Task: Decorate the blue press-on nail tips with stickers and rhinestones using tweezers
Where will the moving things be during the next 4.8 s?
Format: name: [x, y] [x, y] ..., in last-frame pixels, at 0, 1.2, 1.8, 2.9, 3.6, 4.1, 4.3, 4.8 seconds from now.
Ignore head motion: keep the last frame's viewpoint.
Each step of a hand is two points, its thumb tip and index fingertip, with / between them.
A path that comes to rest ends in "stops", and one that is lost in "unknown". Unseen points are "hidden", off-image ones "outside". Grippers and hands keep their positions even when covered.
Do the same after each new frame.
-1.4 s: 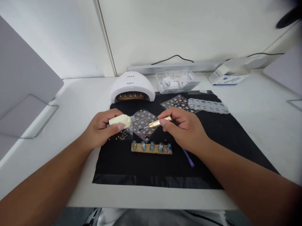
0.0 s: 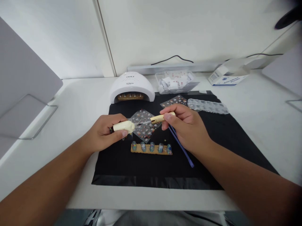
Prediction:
cream nail gel bottle: [124, 127] [121, 121] stops
gold brush cap: [162, 117] [155, 133] [154, 134] [155, 130] [154, 139] [154, 141] [154, 139] [155, 136]
left hand: [128, 131]/[128, 130] [125, 124]/[123, 125] stops
right hand: [163, 113]/[160, 114] [155, 130]/[153, 131] [154, 133]/[151, 133] [155, 128]/[152, 130] [154, 138]/[152, 138] [154, 140]/[151, 139] [153, 139]/[151, 139] [154, 135]/[152, 136]

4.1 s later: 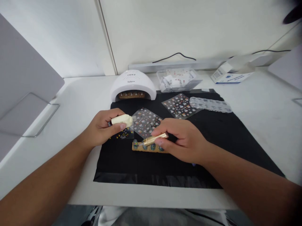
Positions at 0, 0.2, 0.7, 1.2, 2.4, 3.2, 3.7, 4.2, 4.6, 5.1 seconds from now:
gold brush cap: [155, 139] [155, 137] [156, 134] [157, 132] [156, 138] [156, 133] [157, 130] [154, 139] [154, 139] [156, 133]
right hand: [155, 138]/[153, 137] [154, 137]/[152, 137] [156, 133]/[153, 134] [157, 132]/[154, 133] [156, 136]/[154, 136] [156, 131]/[154, 132] [157, 129]/[154, 130] [154, 137]/[152, 136] [155, 136]/[152, 136] [156, 132]/[154, 133]

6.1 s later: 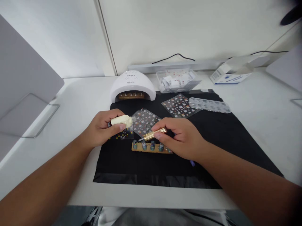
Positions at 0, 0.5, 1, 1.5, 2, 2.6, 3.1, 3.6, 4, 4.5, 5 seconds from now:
cream nail gel bottle: [122, 121] [122, 121] [121, 119] [119, 114] [127, 104] [150, 118] [152, 121] [151, 122] [150, 119] [157, 120] [154, 120]
gold brush cap: [155, 134] [158, 127] [161, 115] [164, 110] [199, 81] [193, 99] [189, 107] [184, 109] [173, 114] [169, 112] [157, 111]
left hand: [125, 124]/[126, 124] [125, 124]/[126, 124] [124, 122]/[124, 123] [124, 116]/[122, 114] [136, 111]/[128, 106] [153, 121]/[151, 120] [155, 125]/[155, 122] [153, 125]/[153, 122] [153, 122]/[153, 118] [158, 126]/[158, 121] [159, 127]/[153, 123]
right hand: [155, 132]/[152, 133] [158, 126]/[155, 126] [163, 113]/[159, 113] [165, 110]/[162, 108] [203, 82]/[190, 78] [201, 94]/[189, 95] [193, 104]/[182, 102] [186, 107]/[179, 103] [171, 114]/[169, 110] [163, 114]/[162, 114] [156, 118]/[156, 116]

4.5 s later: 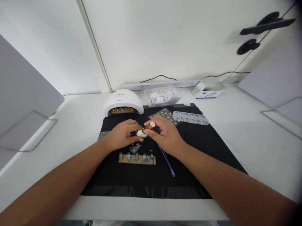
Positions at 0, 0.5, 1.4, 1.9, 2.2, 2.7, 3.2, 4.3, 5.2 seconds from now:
cream nail gel bottle: [141, 133] [140, 133] [141, 133] [142, 133] [143, 133] [143, 133] [145, 134] [145, 135] [153, 126]
gold brush cap: [150, 127] [141, 126] [141, 125] [142, 124] [143, 124] [144, 124] [145, 125] [144, 125] [156, 115]
wooden strip with blue nail tips: [122, 110] [122, 110] [122, 110] [122, 110] [123, 110] [123, 110] [122, 111] [104, 127] [70, 159]
left hand: [143, 139]/[144, 134] [144, 140]/[139, 135] [118, 122]/[112, 121] [118, 117]/[111, 116] [117, 117]/[112, 116] [116, 119]/[111, 117] [117, 117]/[112, 116] [97, 134]/[94, 134] [97, 175]/[98, 158]
right hand: [144, 129]/[145, 128] [140, 132]/[141, 129] [141, 139]/[145, 135] [142, 138]/[146, 135] [143, 139]/[147, 135] [144, 138]/[147, 136] [144, 138]/[147, 135] [144, 139]/[147, 136] [151, 131]/[154, 129]

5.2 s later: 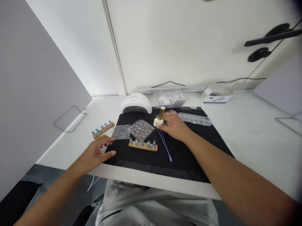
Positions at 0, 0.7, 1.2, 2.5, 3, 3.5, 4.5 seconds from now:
cream nail gel bottle: [159, 122] [165, 119] [166, 118] [165, 118] [165, 119] [163, 118] [172, 111]
gold brush cap: [161, 113] [168, 110] [167, 109] [167, 109] [166, 110] [164, 110] [177, 104]
wooden strip with blue nail tips: [143, 146] [141, 144] [130, 117] [134, 113] [134, 109] stops
left hand: [114, 150]/[115, 140] [130, 146]/[128, 144] [124, 122]/[121, 120] [133, 117]/[130, 113] [132, 97]/[132, 93] unknown
right hand: [157, 126]/[159, 125] [165, 122]/[167, 122] [165, 121]/[169, 121] [164, 122]/[168, 122] [165, 121]/[167, 121] [165, 121]/[167, 120] [170, 115]/[173, 118]

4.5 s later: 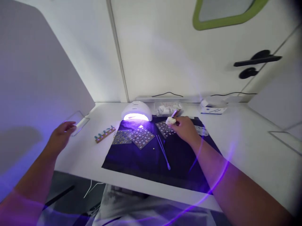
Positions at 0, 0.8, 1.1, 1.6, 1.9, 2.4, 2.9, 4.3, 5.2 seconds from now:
cream nail gel bottle: [171, 121] [221, 120] [216, 124] [213, 124] [212, 124] [209, 125] stops
gold brush cap: [176, 114] [231, 111] [223, 116] [219, 118] [220, 119] [217, 117] stops
wooden strip with blue nail tips: [105, 134] [101, 135] [147, 146] [170, 147] [162, 143] [153, 149] [153, 150] [151, 148] [150, 150]
blue tweezers: [163, 152] [163, 152] [163, 152] [163, 152] [163, 152] [163, 152] [163, 152] [163, 152] [187, 133]
left hand: [75, 127]/[76, 123] [97, 143]/[96, 141] [133, 154]/[131, 151] [153, 155]/[154, 153] [145, 151]/[147, 149] [139, 153]/[142, 151] [139, 154]/[142, 151] [139, 160]/[139, 155] [136, 160]/[139, 154]
right hand: [168, 124]/[172, 127] [214, 125]/[221, 127] [211, 128]/[215, 130] [208, 127]/[217, 132] [207, 128]/[216, 132] [206, 128]/[206, 127] [187, 132]/[185, 122] [169, 154]/[164, 157] [185, 135]/[185, 134]

